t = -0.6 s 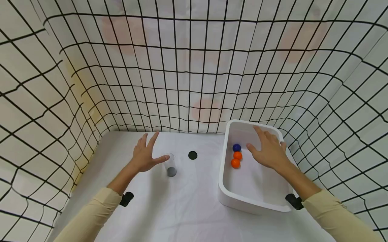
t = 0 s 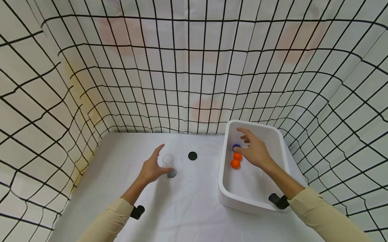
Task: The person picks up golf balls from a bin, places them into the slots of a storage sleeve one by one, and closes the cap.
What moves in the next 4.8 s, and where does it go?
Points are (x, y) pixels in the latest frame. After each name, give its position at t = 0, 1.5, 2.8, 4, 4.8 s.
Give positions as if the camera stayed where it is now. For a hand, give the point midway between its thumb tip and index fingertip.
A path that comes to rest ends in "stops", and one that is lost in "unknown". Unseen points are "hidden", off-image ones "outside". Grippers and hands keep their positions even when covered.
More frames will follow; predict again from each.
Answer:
clear plastic storage sleeve: (170, 166) (172, 159) (173, 156) (174, 157) (171, 158)
right hand: (239, 139) (239, 140) (240, 149) (237, 159) (234, 162)

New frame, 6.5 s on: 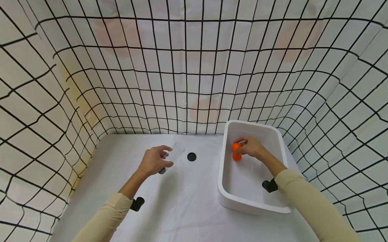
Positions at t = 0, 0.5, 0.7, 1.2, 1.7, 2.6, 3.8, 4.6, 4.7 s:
clear plastic storage sleeve: (171, 158) (176, 157) (180, 155) (189, 152) (190, 152) (190, 152) (180, 154) stops
orange golf ball: (236, 147) (232, 137) (225, 137) (208, 139) (204, 142) hidden hidden hidden hidden
left hand: (175, 156) (182, 154) (185, 152) (193, 153) (196, 152) (194, 152) (184, 152) stops
right hand: (237, 147) (233, 137) (225, 137) (209, 140) (204, 143) (208, 142) (238, 139) (238, 151) (238, 152)

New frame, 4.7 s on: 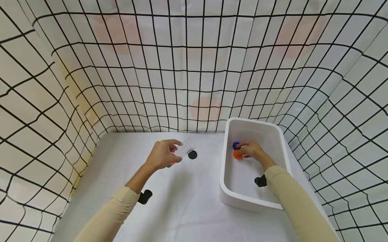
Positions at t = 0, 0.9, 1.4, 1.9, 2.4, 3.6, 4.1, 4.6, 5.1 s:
clear plastic storage sleeve: (180, 153) (179, 153) (179, 153) (180, 153) (185, 151) (191, 150) (190, 150) (185, 150) (180, 150)
orange golf ball: (238, 155) (236, 156) (237, 150) (240, 136) (224, 132) (205, 142) (200, 145) (185, 151) (179, 151)
left hand: (184, 151) (184, 151) (184, 151) (185, 151) (189, 150) (196, 150) (195, 150) (190, 150) (184, 150)
right hand: (239, 150) (238, 156) (239, 150) (240, 135) (225, 131) (205, 142) (204, 142) (216, 133) (238, 133)

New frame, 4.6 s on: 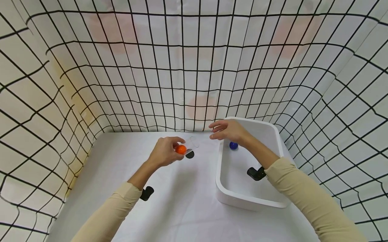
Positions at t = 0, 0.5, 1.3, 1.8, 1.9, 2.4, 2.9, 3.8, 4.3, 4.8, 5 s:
clear plastic storage sleeve: (182, 149) (177, 149) (172, 151) (172, 151) (172, 151) (170, 152) (168, 153) (171, 152) (176, 152) (180, 150) (183, 150)
orange golf ball: (181, 150) (176, 150) (171, 151) (171, 152) (171, 152) (170, 153) (168, 154) (170, 153) (175, 153) (180, 151) (183, 151)
blue golf ball: (233, 145) (233, 145) (233, 145) (233, 146) (234, 146) (234, 147) (233, 147) (235, 137) (232, 127) (214, 129) (206, 135)
left hand: (187, 150) (181, 149) (176, 151) (176, 152) (176, 152) (175, 152) (173, 152) (176, 152) (181, 152) (185, 151) (189, 151)
right hand: (212, 132) (234, 132) (236, 143) (236, 146) (236, 146) (237, 147) (236, 148) (237, 138) (234, 128) (216, 129) (208, 134)

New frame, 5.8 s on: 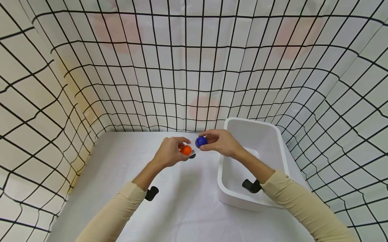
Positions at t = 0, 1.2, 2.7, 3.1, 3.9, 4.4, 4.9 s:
clear plastic storage sleeve: (187, 150) (167, 146) (140, 146) (141, 148) (143, 149) stops
orange golf ball: (186, 150) (165, 147) (139, 148) (140, 149) (141, 149) (142, 151) (144, 150)
blue golf ball: (201, 142) (173, 141) (146, 139) (147, 142) (149, 142) stops
round black cap: (192, 155) (192, 155) (192, 155) (192, 155) (190, 153) (189, 155) (184, 148)
left hand: (193, 150) (171, 146) (145, 146) (146, 147) (148, 147) stops
right hand: (202, 142) (196, 126) (182, 142) (190, 149) (193, 152) (191, 155) (187, 146)

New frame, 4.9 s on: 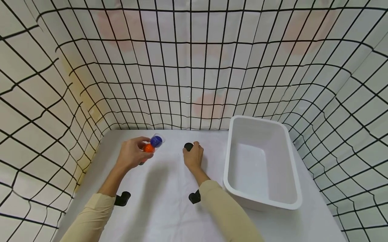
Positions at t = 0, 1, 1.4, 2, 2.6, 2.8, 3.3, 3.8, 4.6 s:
clear plastic storage sleeve: (150, 148) (168, 151) (174, 156) (174, 158) (174, 158) (174, 159) stops
orange golf ball: (149, 149) (167, 153) (173, 156) (173, 158) (173, 158) (174, 159) stops
blue golf ball: (156, 141) (173, 146) (179, 150) (179, 152) (178, 152) (177, 153) stops
round black cap: (189, 147) (195, 128) (192, 131) (187, 138) (183, 146) (182, 147) stops
left hand: (154, 147) (172, 151) (178, 155) (178, 157) (178, 157) stops
right hand: (192, 145) (195, 128) (192, 132) (188, 137) (185, 145) (184, 147) stops

